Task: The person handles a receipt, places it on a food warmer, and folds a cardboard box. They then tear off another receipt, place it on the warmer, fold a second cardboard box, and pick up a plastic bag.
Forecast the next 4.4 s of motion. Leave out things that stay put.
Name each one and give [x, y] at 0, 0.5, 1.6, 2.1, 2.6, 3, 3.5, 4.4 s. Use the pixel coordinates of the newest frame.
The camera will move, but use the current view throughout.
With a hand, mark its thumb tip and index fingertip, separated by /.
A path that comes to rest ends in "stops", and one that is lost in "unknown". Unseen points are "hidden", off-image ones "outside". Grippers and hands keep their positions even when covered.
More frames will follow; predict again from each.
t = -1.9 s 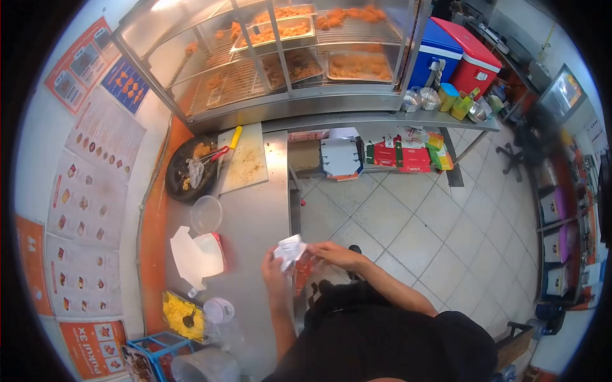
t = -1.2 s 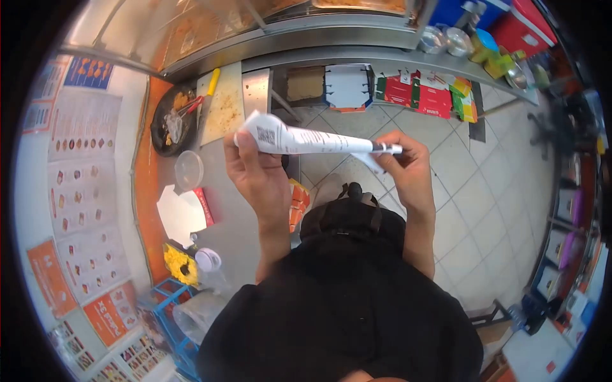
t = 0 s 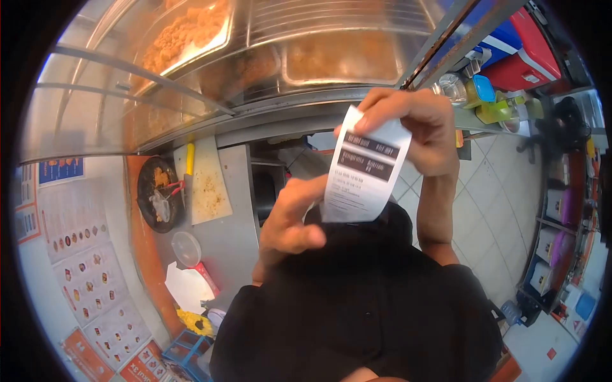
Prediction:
white printed receipt: [363, 170] [373, 110] outside hidden hidden hidden hidden hidden
left hand: [334, 248]/[354, 179] [405, 78]/[403, 62] unknown
right hand: [380, 135]/[361, 129] [404, 176]/[420, 125] [500, 30]/[471, 15] unknown

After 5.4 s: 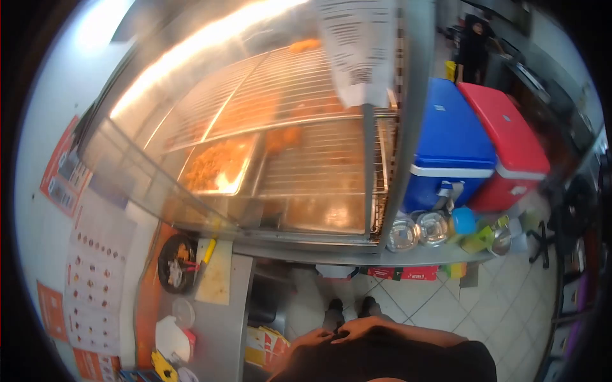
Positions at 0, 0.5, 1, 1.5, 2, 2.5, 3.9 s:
white printed receipt: hidden hidden [175, 359] [175, 359] [175, 354] [162, 368] [252, 381]
white printed receipt: hidden hidden hidden [167, 364] [171, 355] [149, 366] outside
left hand: [331, 340]/[333, 340] [346, 313]/[345, 316] [280, 327]/[285, 330] [181, 373]/[183, 373] [179, 356]/[170, 351] [163, 367]/[163, 364] [242, 377]/[243, 373]
right hand: [334, 343]/[343, 339] [346, 338]/[354, 332] [325, 330]/[328, 321] [253, 355]/[257, 348] [238, 366]/[244, 362] [169, 363]/[168, 357] outside/[246, 380]

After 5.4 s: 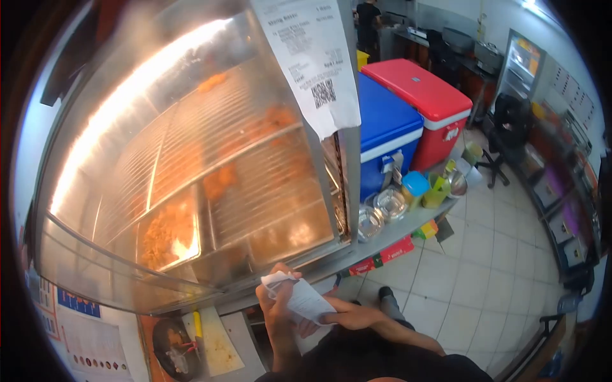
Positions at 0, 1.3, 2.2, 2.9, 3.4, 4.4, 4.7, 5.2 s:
white printed receipt: [308, 301] [357, 193] [290, 184] [206, 72] [224, 71] [209, 43] stops
white printed receipt: [274, 285] [331, 232] [211, 195] [122, 115] [167, 70] [225, 281] [310, 269] [294, 278]
left hand: [285, 284]/[285, 274] [343, 230]/[336, 214] [252, 139]/[241, 144] [165, 34]/[138, 14] [188, 8]/outside [165, 271]/[161, 247] [265, 260]/[286, 257] [299, 276]/[294, 264]
right hand: [320, 323]/[300, 317] [373, 224]/[377, 231] [333, 241]/[317, 260] [247, 135]/[238, 168] [248, 147]/[236, 184] [332, 255]/[317, 243] [325, 290]/[314, 273] [315, 257]/[310, 256]

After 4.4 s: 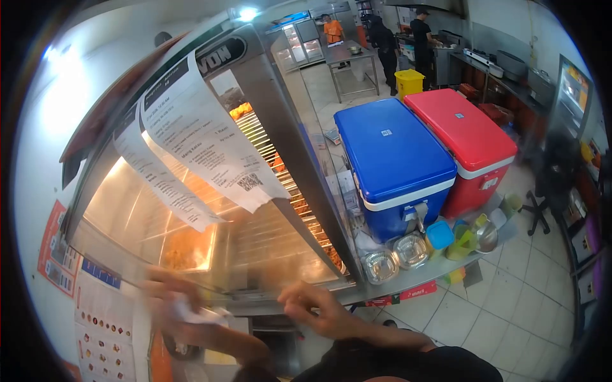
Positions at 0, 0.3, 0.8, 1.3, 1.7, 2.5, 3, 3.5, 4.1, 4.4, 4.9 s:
white printed receipt: [196, 312] [278, 319] [306, 309] [297, 317] [317, 319] [306, 326] [299, 305] [273, 323] [291, 322] [265, 315] [170, 171]
left hand: [157, 297]/[161, 276] [249, 296]/[268, 297] [273, 317]/[274, 305] [267, 319]/[252, 318] [282, 331]/[265, 319] [259, 326]/[259, 310] [223, 303]/[243, 283] [240, 315]/[231, 296] [224, 320]/[238, 328] [175, 319]/[193, 330] [88, 257]/[58, 248]
right hand: [287, 316]/[281, 302] [288, 335]/[282, 319] [290, 306]/[289, 301] [275, 338]/[277, 317] [280, 327]/[293, 326] [273, 353]/[279, 324] [277, 348]/[283, 331] [287, 359]/[289, 350] [301, 332]/[289, 331] [271, 325]/[266, 325] [171, 250]/[184, 258]

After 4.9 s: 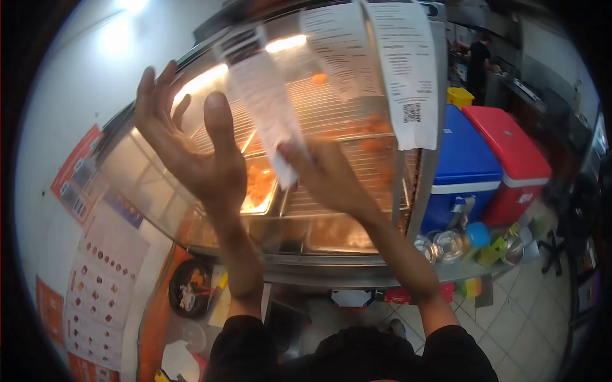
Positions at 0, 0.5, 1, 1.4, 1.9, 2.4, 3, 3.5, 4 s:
white printed receipt: [263, 100] [299, 97] [354, 91] [349, 79] [344, 66] [338, 55] hidden hidden hidden
red and white cardboard food box: [182, 363] [182, 363] [182, 363] [182, 363] [182, 363] [182, 363] [182, 363] [187, 372] outside
left hand: [211, 90]/[164, 67] [287, 43]/[285, 11] [290, 32]/[272, 27] [303, 31]/[281, 21] [275, 289]/[273, 284] [322, 366]/[329, 365] outside outside outside
right hand: [284, 147]/[284, 167] [292, 128]/[287, 155] [350, 250]/[347, 247] [345, 300]/[344, 299] [356, 320]/[353, 322] [338, 301]/[337, 302] outside [210, 375]/[212, 373] [226, 381]/[222, 380]

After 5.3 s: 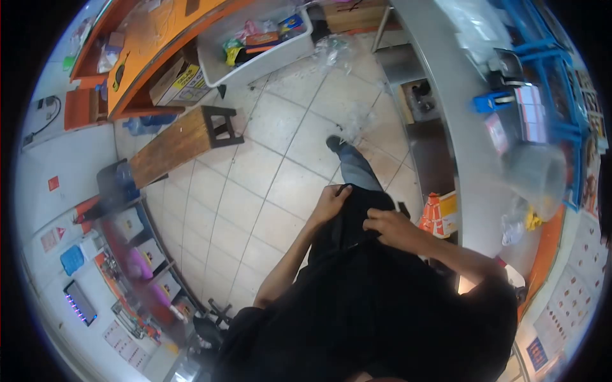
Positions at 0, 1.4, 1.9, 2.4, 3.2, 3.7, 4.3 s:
left hand: [350, 189]/[347, 202] [224, 7]/[224, 14] outside outside outside outside [253, 15]/[255, 20]
right hand: [376, 236]/[368, 228] outside/[234, 0] outside/[252, 4] outside/[247, 2] outside outside/[251, 0] outside

